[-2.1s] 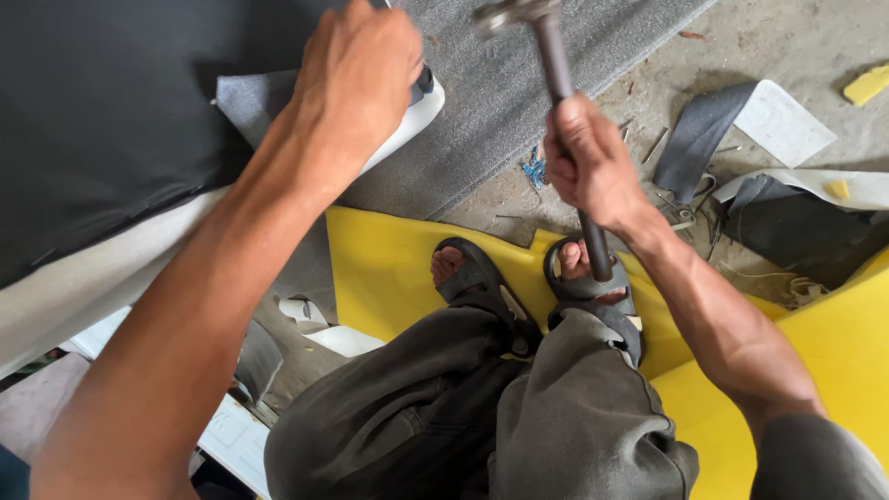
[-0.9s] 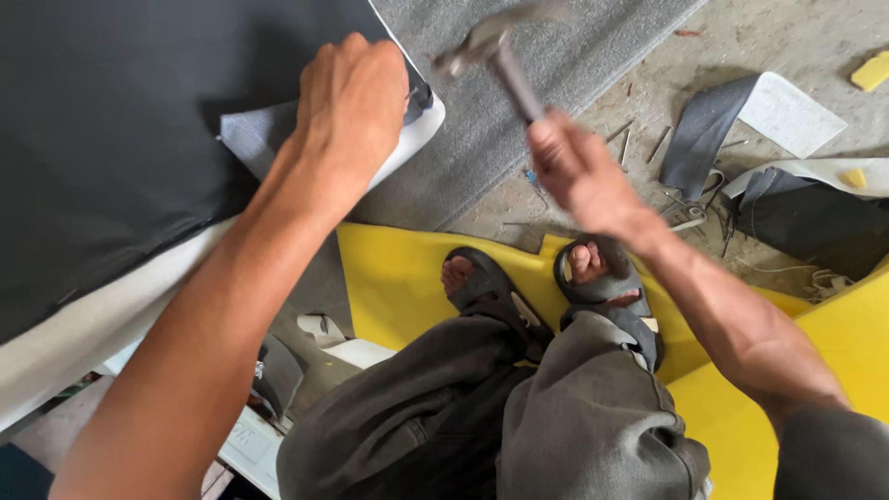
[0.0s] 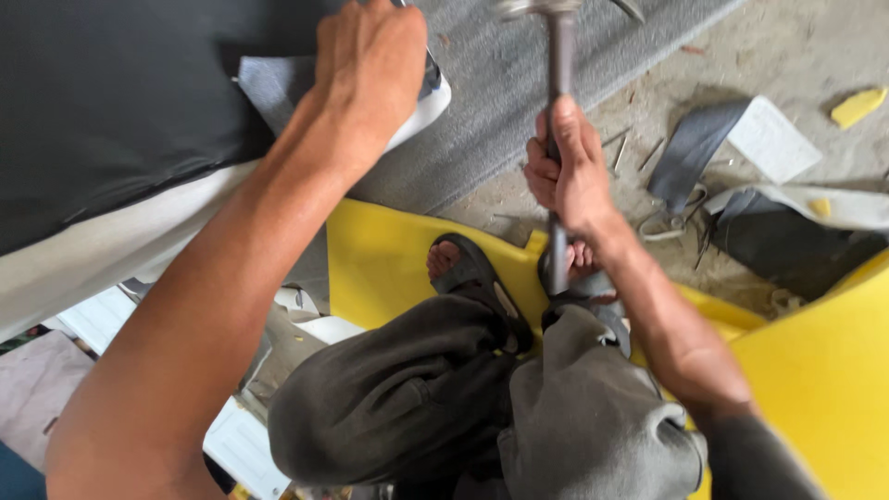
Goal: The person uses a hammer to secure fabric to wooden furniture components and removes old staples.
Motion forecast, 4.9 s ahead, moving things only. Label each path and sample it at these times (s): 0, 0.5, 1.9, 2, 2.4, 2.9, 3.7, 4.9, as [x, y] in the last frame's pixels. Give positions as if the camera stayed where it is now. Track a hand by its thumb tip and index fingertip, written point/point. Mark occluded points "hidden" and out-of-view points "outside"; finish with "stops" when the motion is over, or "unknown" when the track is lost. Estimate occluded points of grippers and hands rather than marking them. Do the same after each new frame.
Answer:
claw hammer: [561, 111] [524, 127] [661, 99] [583, 118] [505, 130] [629, 103] [483, 146] [657, 118]
left hand: [399, 46]/[398, 54] [304, 128]/[283, 45] [290, 137]/[293, 56] [293, 138]/[297, 55] [302, 140]/[299, 52] [289, 145]/[289, 56] [284, 139]/[282, 55] [313, 161]/[316, 81]
right hand: [549, 115]/[539, 154] [531, 121]/[527, 157] [627, 104]/[594, 130] [656, 106]/[613, 126] [560, 115]/[544, 148] [610, 97]/[591, 127] [515, 135]/[513, 157] [585, 168]/[552, 204]

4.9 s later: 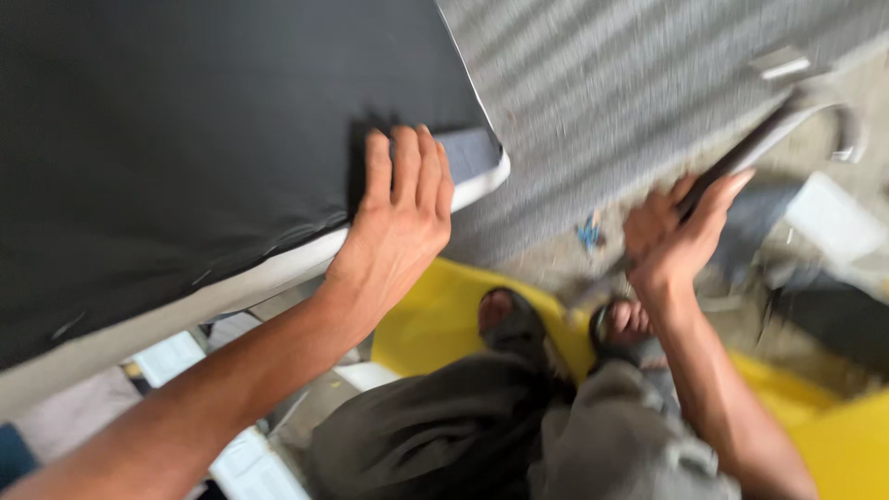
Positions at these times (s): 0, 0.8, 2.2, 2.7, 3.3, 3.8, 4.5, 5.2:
claw hammer: [722, 169] [788, 331] [643, 294] [618, 244] [606, 204] [642, 180] [599, 200] [663, 186]
steel nail: [674, 186] [674, 186] [462, 174] [464, 170] [469, 170] [464, 171] [453, 182] [449, 183]
left hand: [411, 204]/[422, 136] [654, 213]/[675, 204] [431, 179]/[446, 171] [427, 184]/[444, 169] [434, 183]/[446, 179] [428, 185]/[444, 178] [424, 191]/[445, 182] [420, 189]/[435, 186]
right hand: [649, 215]/[616, 248] [765, 324]/[770, 342] [628, 298]/[636, 300] [620, 257]/[611, 288] [618, 230]/[596, 265] [606, 237]/[586, 266] [623, 218]/[613, 252] [624, 231]/[593, 262]

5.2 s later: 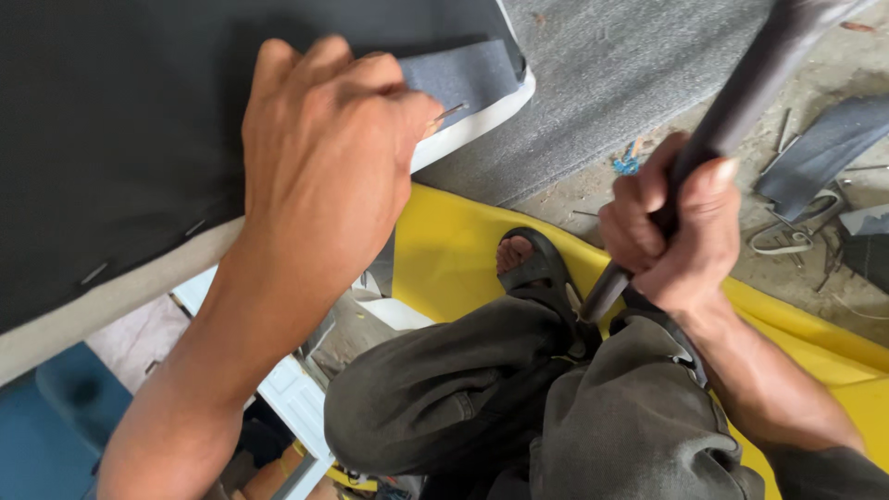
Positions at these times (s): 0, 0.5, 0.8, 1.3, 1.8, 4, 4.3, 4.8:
claw hammer: [722, 125] [647, 192] [685, 184] [480, 278] [658, 244] [592, 5] [655, 82] [793, 28]
left hand: [411, 121]/[429, 118] [403, 155]/[377, 58] [402, 154]/[373, 74] [401, 141]/[372, 62] [347, 116]/[344, 100] [346, 177]/[342, 104] [341, 143]/[346, 84] [364, 144]/[371, 58]
right hand: [662, 182]/[619, 217] [642, 194]/[617, 224] [627, 207]/[618, 221] [527, 289]/[527, 275] [579, 243]/[593, 232] outside outside/[761, 88] outside/[809, 53]

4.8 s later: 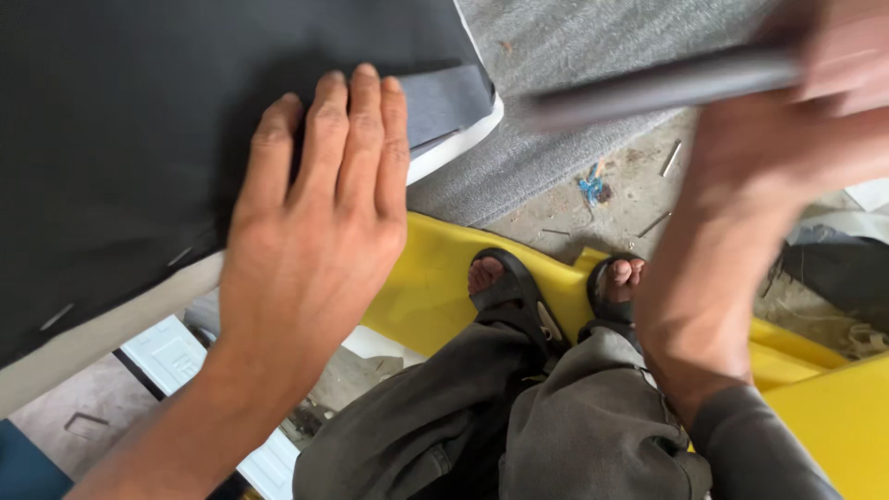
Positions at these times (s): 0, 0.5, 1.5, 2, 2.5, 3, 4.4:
claw hammer: [764, 69] [591, 194] [626, 165] [679, 174] [560, 176] [744, 165] [682, 123]
left hand: [361, 169]/[374, 82] [358, 145]/[350, 72] [340, 133]/[289, 21] [156, 322]/[73, 253] [170, 313]/[105, 231] [173, 339]/[111, 257] [364, 203]/[332, 154]
right hand: [881, 47]/[779, 91] [581, 247]/[554, 240] [636, 194]/[609, 227] [643, 234]/[616, 263] [660, 176]/[629, 214] [734, 163]/[702, 197] [789, 97]/[790, 169]

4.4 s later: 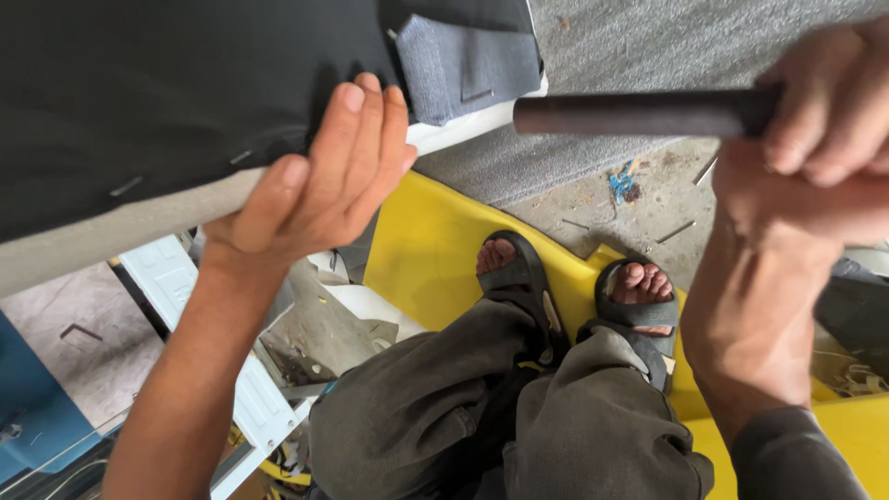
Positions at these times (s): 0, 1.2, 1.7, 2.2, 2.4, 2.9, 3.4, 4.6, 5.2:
claw hammer: [750, 114] [642, 179] [593, 48] [647, 49] [659, 128] [747, 125] [667, 131] [680, 39] [638, 49]
left hand: [408, 144]/[385, 85] [409, 87]/[420, 86] [384, 113]/[381, 108] [285, 117]/[253, 59] [321, 123]/[301, 95] [274, 169]/[286, 126] [400, 171]/[413, 121] [397, 165]/[394, 166] [397, 163]/[393, 164]
right hand: [876, 100]/[854, 178] [836, 228]/[786, 263] outside/[843, 80] outside/[792, 48] [849, 124]/[776, 170] [715, 151]/[662, 184] [675, 168]/[631, 176] [712, 17]/[667, 77] [632, 106]/[636, 152]

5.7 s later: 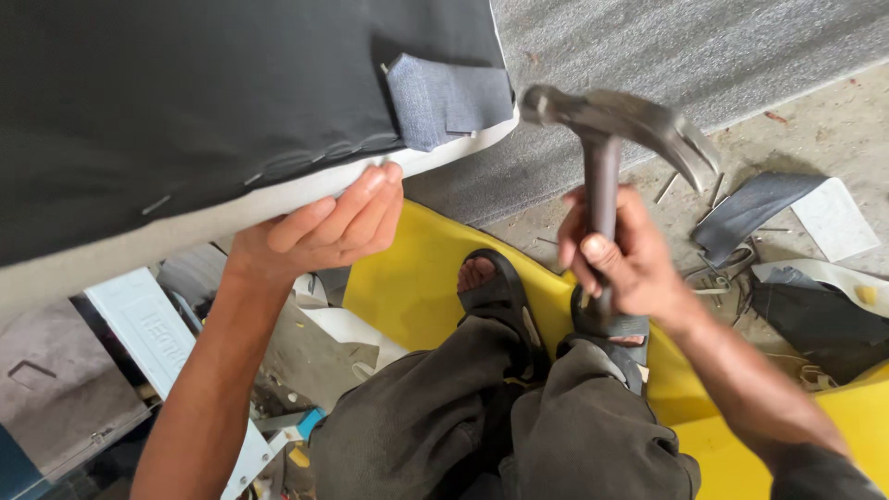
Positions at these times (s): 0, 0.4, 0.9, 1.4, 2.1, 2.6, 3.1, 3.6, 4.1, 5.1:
claw hammer: [600, 201] [553, 203] [738, 234] [550, 196] [529, 206] [646, 177] [733, 236] [710, 228] [580, 170] [530, 201]
left hand: [391, 187]/[404, 176] [296, 187]/[278, 125] [284, 200]/[268, 131] [315, 197]/[295, 134] [300, 188]/[287, 126] [307, 219]/[281, 129] [295, 228]/[264, 158] [302, 212]/[256, 131] [311, 177]/[285, 120] [338, 209]/[328, 149]
right hand: [585, 246]/[572, 214] [650, 238]/[599, 251] [699, 234]/[647, 242] [610, 226]/[595, 250] [516, 220]/[516, 237] [615, 227]/[616, 241] [732, 206]/[686, 239] [666, 206]/[641, 230] [567, 215]/[559, 242] [583, 213]/[567, 239]

